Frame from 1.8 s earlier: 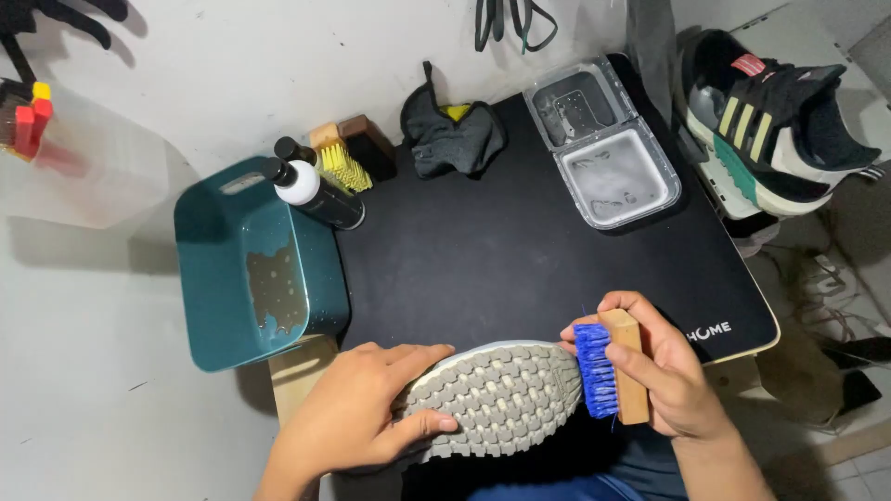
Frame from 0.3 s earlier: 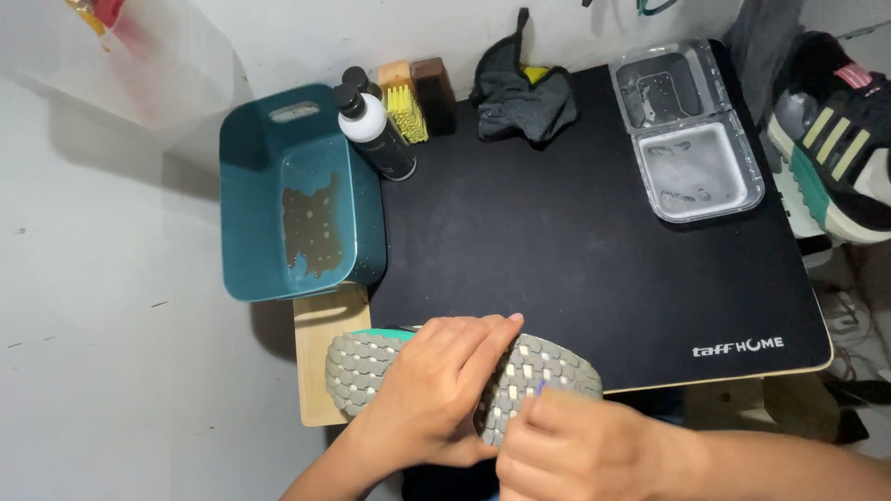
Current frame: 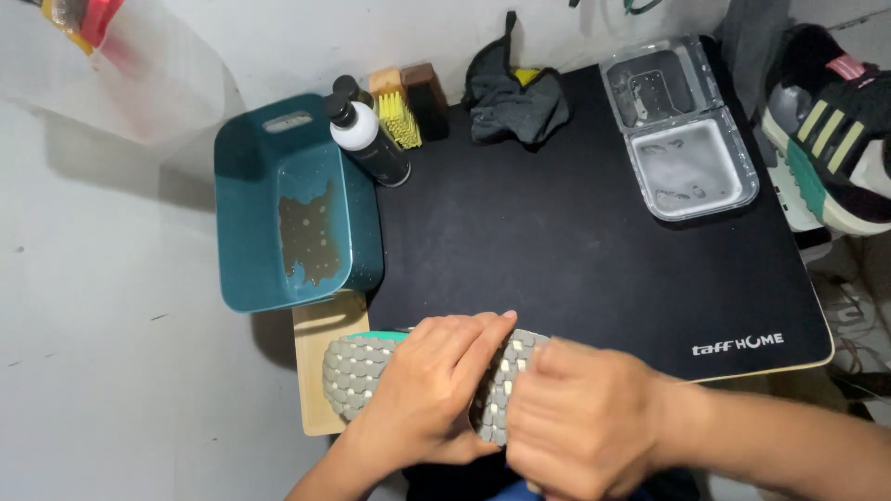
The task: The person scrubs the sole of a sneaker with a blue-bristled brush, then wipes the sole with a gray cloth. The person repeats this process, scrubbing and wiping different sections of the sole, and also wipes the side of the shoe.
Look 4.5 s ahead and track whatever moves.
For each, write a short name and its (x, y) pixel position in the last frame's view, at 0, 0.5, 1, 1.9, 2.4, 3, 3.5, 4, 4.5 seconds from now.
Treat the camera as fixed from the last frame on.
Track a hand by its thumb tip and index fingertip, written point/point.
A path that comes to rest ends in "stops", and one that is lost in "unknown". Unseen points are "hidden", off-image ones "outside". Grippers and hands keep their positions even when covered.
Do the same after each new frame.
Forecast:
sneaker with gray treaded sole: (459, 387) (462, 386) (465, 387) (462, 381) (471, 391) (466, 389) (474, 398) (482, 385) (477, 385)
blue-bristled wooden brush: (548, 406) (547, 411) (568, 388) (548, 411) (553, 409) (560, 406) (569, 400) (595, 388) (546, 389)
left hand: (519, 422)/(510, 316) (514, 431)/(515, 324) (517, 435)/(514, 319) (529, 423)/(515, 310) (530, 439)/(526, 318) (517, 422)/(508, 298) (526, 449)/(521, 317) (536, 442)/(523, 306) (517, 404)/(522, 300)
right hand: (520, 475)/(547, 451) (526, 476)/(536, 466) (546, 393)/(560, 365) (528, 440)/(536, 451) (527, 467)/(564, 457) (534, 465)/(557, 463) (551, 493)/(585, 479) (576, 390)/(587, 375) (526, 480)/(549, 467)

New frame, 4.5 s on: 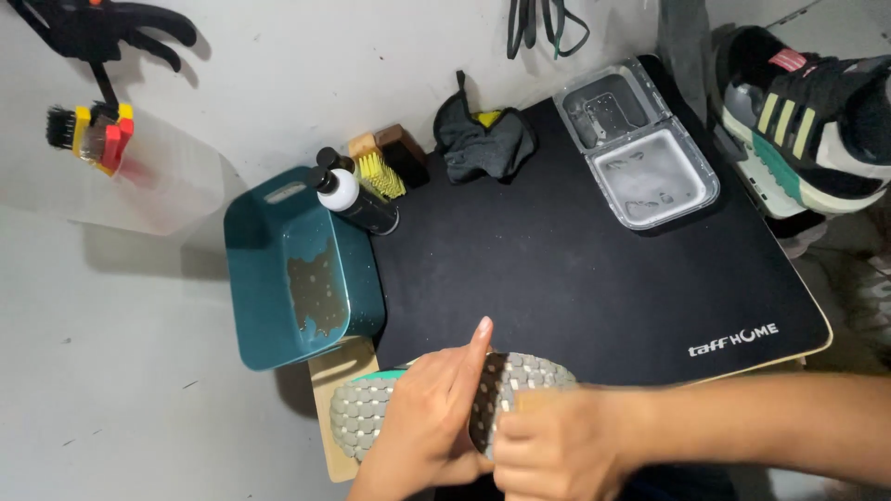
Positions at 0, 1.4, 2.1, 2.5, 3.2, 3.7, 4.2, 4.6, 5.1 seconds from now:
sneaker with gray treaded sole: (455, 409) (455, 403) (461, 379) (460, 371) (433, 403) (440, 387) (438, 386) (450, 381) (447, 380)
blue-bristled wooden brush: (532, 406) (574, 368) (655, 271) (696, 286) (708, 289) stops
gray cloth with yellow backing: (484, 141) (484, 141) (484, 141) (484, 141) (484, 141) (486, 189) (535, 297) (578, 342) (543, 303)
left hand: (498, 423)/(485, 326) (496, 433)/(464, 323) (503, 420)/(413, 327) (492, 423)/(443, 347) (486, 448)/(446, 340) (512, 395)/(451, 317) (514, 389)/(450, 308) (523, 391)/(455, 308) (516, 376)/(456, 305)
right hand: (518, 496)/(543, 481) (570, 453)/(567, 406) (665, 265)/(653, 222) (686, 318)/(732, 281) (498, 223)/(503, 166) (486, 206)/(482, 189) (527, 341)/(518, 312) (565, 391)/(563, 373) (511, 349)/(510, 322)

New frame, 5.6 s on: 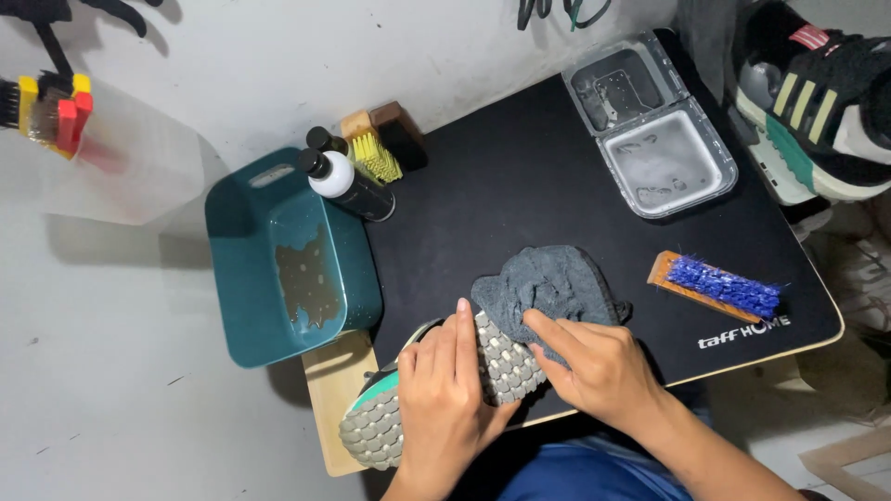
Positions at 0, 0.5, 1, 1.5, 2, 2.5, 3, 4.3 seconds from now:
gray cloth with yellow backing: (547, 291) (580, 310) (564, 306) (565, 305) (579, 325) (577, 331) (593, 337) (579, 317)
right hand: (535, 342)/(530, 317) (580, 368)/(585, 347) (536, 361)/(536, 345) (542, 355)/(550, 338) (587, 377)/(590, 356) (559, 403)/(544, 373) (617, 370)/(613, 347) (541, 353)/(538, 324)

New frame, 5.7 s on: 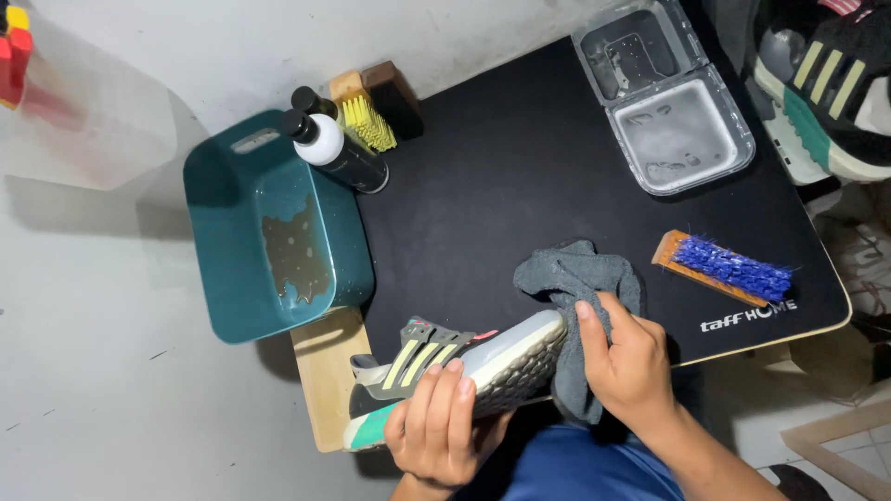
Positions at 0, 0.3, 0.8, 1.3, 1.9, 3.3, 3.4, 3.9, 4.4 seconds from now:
sneaker with gray treaded sole: (454, 379) (449, 394) (419, 416) (419, 391) (452, 371) stops
blue-bristled wooden brush: (724, 269) (724, 269) (724, 269) (717, 274) (709, 279) (556, 321) (566, 310) (555, 303) (554, 296)
gray cloth with yellow backing: (585, 299) (580, 304) (553, 127) (493, 93) stops
left hand: (513, 410)/(466, 386) (483, 445)/(435, 426) (445, 465)/(380, 437) (468, 436)/(418, 367) (521, 392)/(473, 326) (515, 392)/(478, 320) stops
right hand: (583, 313)/(592, 325) (602, 308)/(608, 341) (543, 104)/(551, 91) (535, 245)/(526, 174) (696, 297)/(729, 272) (543, 329)/(539, 290) (548, 323)/(549, 278) (526, 310)/(535, 278) (523, 309)/(531, 271)

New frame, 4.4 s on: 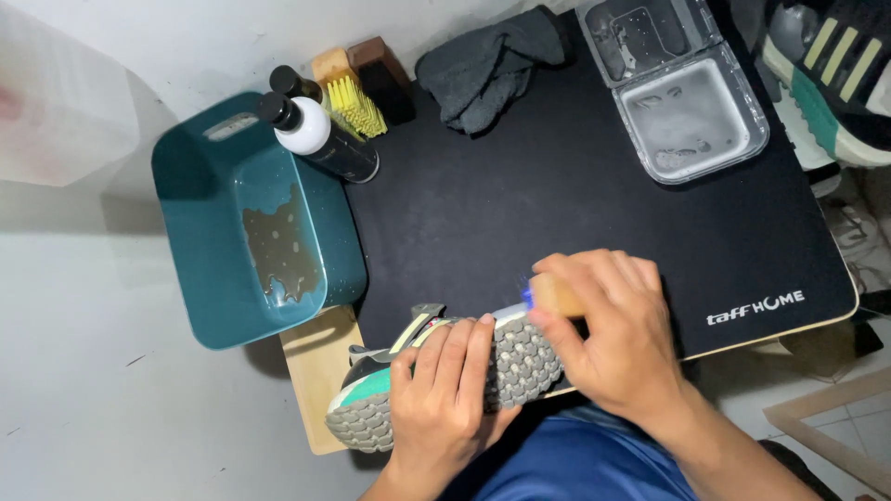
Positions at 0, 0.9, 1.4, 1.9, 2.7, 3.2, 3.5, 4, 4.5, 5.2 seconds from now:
sneaker with gray treaded sole: (451, 376) (453, 384) (454, 390) (453, 390) (453, 387) (460, 397) (458, 387) stops
blue-bristled wooden brush: (560, 294) (555, 307) (536, 305) (590, 317) (608, 331) (532, 291) (590, 318) (500, 302) (626, 311) (596, 311)
left hand: (528, 408)/(483, 320) (531, 409)/(481, 323) (533, 420)/(484, 324) (533, 420)/(485, 327) (532, 408)/(484, 324) (542, 420)/(485, 327) (536, 411)/(484, 322) (536, 409)/(483, 326) stops
right hand: (532, 312)/(538, 270) (514, 329)/(525, 271) (496, 327)/(516, 264) (569, 320)/(580, 261) (584, 343)/(563, 297) (503, 314)/(496, 239) (567, 335)/(548, 295) (477, 314)/(457, 263) (604, 330)/(586, 285) (571, 329)/(553, 293)

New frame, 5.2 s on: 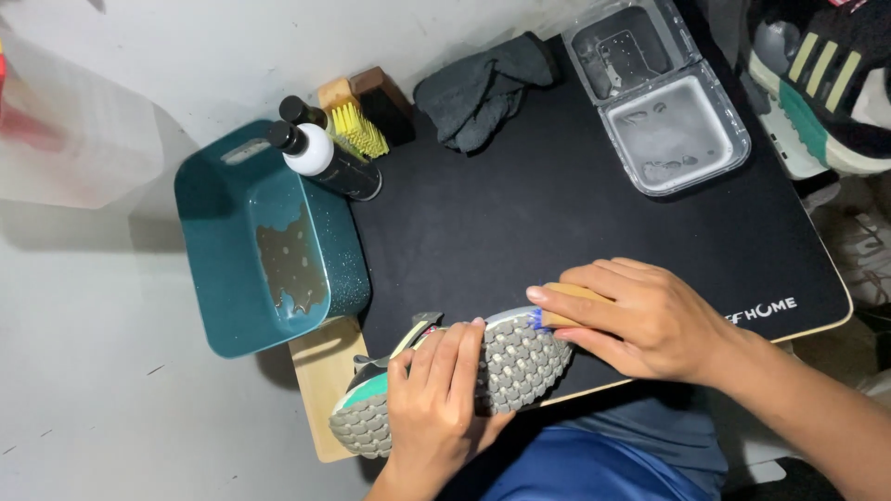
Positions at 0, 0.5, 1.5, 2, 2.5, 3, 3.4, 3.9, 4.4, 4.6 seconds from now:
blue-bristled wooden brush: (574, 308) (475, 301) (478, 300) (563, 316) (551, 254) (651, 243) (621, 262) stops
gray cloth with yellow backing: (483, 90) (483, 90) (483, 90) (483, 90) (483, 90) (483, 90) (483, 90) (460, 133) (486, 297) (494, 282)
right hand: (557, 328)/(537, 293) (463, 316)/(441, 266) (464, 319)/(445, 269) (553, 338)/(534, 297) (544, 262)/(546, 201) (647, 278)/(696, 209) (560, 248)/(570, 182) (477, 149)/(477, 127) (484, 303)/(506, 297) (493, 276)/(527, 287)

